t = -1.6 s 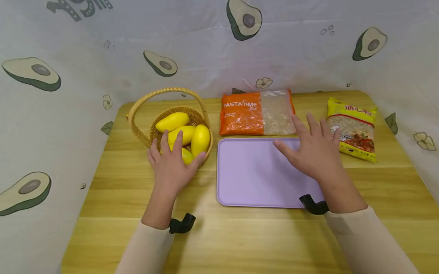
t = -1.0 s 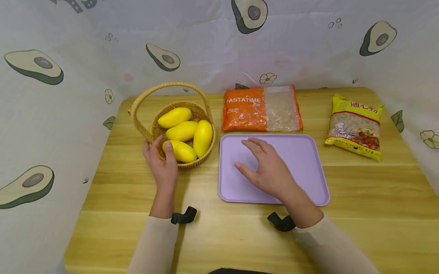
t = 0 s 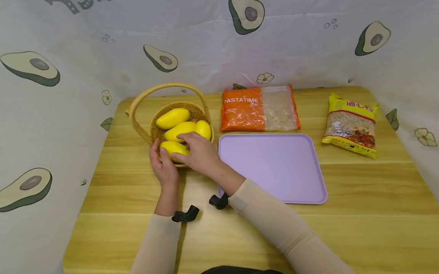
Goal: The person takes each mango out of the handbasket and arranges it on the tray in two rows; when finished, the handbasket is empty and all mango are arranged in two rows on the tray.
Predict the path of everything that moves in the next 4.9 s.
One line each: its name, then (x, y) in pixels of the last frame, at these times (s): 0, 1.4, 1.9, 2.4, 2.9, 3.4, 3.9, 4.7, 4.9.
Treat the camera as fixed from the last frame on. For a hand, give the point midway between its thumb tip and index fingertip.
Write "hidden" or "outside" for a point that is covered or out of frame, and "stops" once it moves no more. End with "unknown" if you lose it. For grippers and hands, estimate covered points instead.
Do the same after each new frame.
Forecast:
yellow mango: (175, 150) (173, 149) (173, 149) (180, 136) (196, 139) (211, 151) (252, 131) (238, 134) (234, 136)
right hand: (181, 147) (180, 150) (180, 150) (188, 132) (207, 131) (223, 144) (258, 123) (249, 126) (244, 129)

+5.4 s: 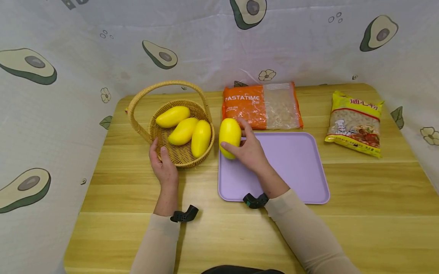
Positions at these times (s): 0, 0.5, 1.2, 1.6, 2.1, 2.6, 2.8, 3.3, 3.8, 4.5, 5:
yellow mango: (201, 139) (201, 139) (201, 139) (201, 139) (201, 139) (201, 139) (201, 139) (201, 139) (196, 141) (188, 146) (187, 146)
right hand: (237, 130) (236, 132) (239, 134) (240, 133) (240, 134) (244, 131) (244, 130) (213, 141) (201, 134) (193, 137) (191, 137)

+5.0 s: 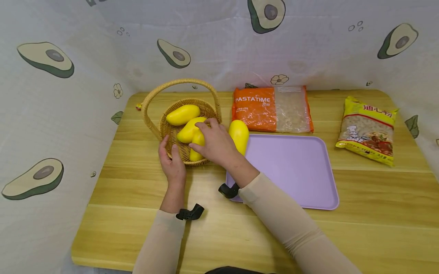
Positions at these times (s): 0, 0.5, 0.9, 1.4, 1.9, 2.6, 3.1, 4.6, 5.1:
yellow mango: (198, 144) (197, 144) (197, 144) (197, 144) (196, 136) (226, 160) (258, 143) (291, 143) (292, 143)
right hand: (201, 135) (201, 136) (201, 137) (200, 136) (203, 129) (236, 153) (271, 130) (304, 130) (303, 130)

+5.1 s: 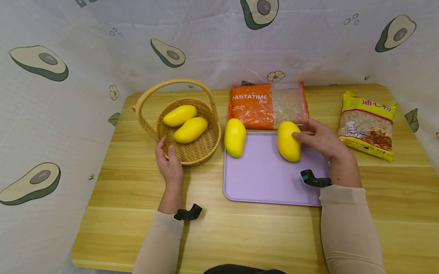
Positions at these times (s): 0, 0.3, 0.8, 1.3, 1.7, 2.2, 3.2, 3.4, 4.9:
yellow mango: (191, 130) (191, 130) (191, 130) (191, 130) (191, 130) (191, 130) (181, 134) stops
right hand: (301, 127) (303, 127) (305, 126) (309, 117) (270, 136) (213, 160) (185, 134) (186, 134) (189, 134)

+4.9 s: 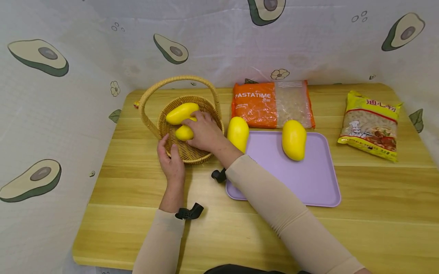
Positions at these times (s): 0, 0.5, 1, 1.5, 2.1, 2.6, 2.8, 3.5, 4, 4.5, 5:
yellow mango: (185, 132) (185, 132) (182, 118) (184, 123) (217, 173) (247, 159) (253, 149) (252, 157) (243, 175) (239, 180) (238, 180)
right hand: (191, 132) (191, 131) (188, 118) (188, 120) (222, 166) (257, 156) (265, 142) (259, 143) (244, 161) (240, 166) (239, 165)

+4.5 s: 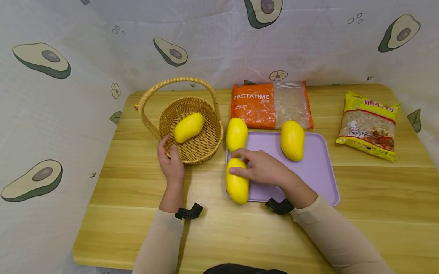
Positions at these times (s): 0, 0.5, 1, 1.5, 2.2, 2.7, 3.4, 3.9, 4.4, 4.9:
right hand: (239, 167) (238, 165) (238, 165) (238, 165) (243, 159) (220, 168) (188, 127) (181, 115) (187, 116) (188, 121)

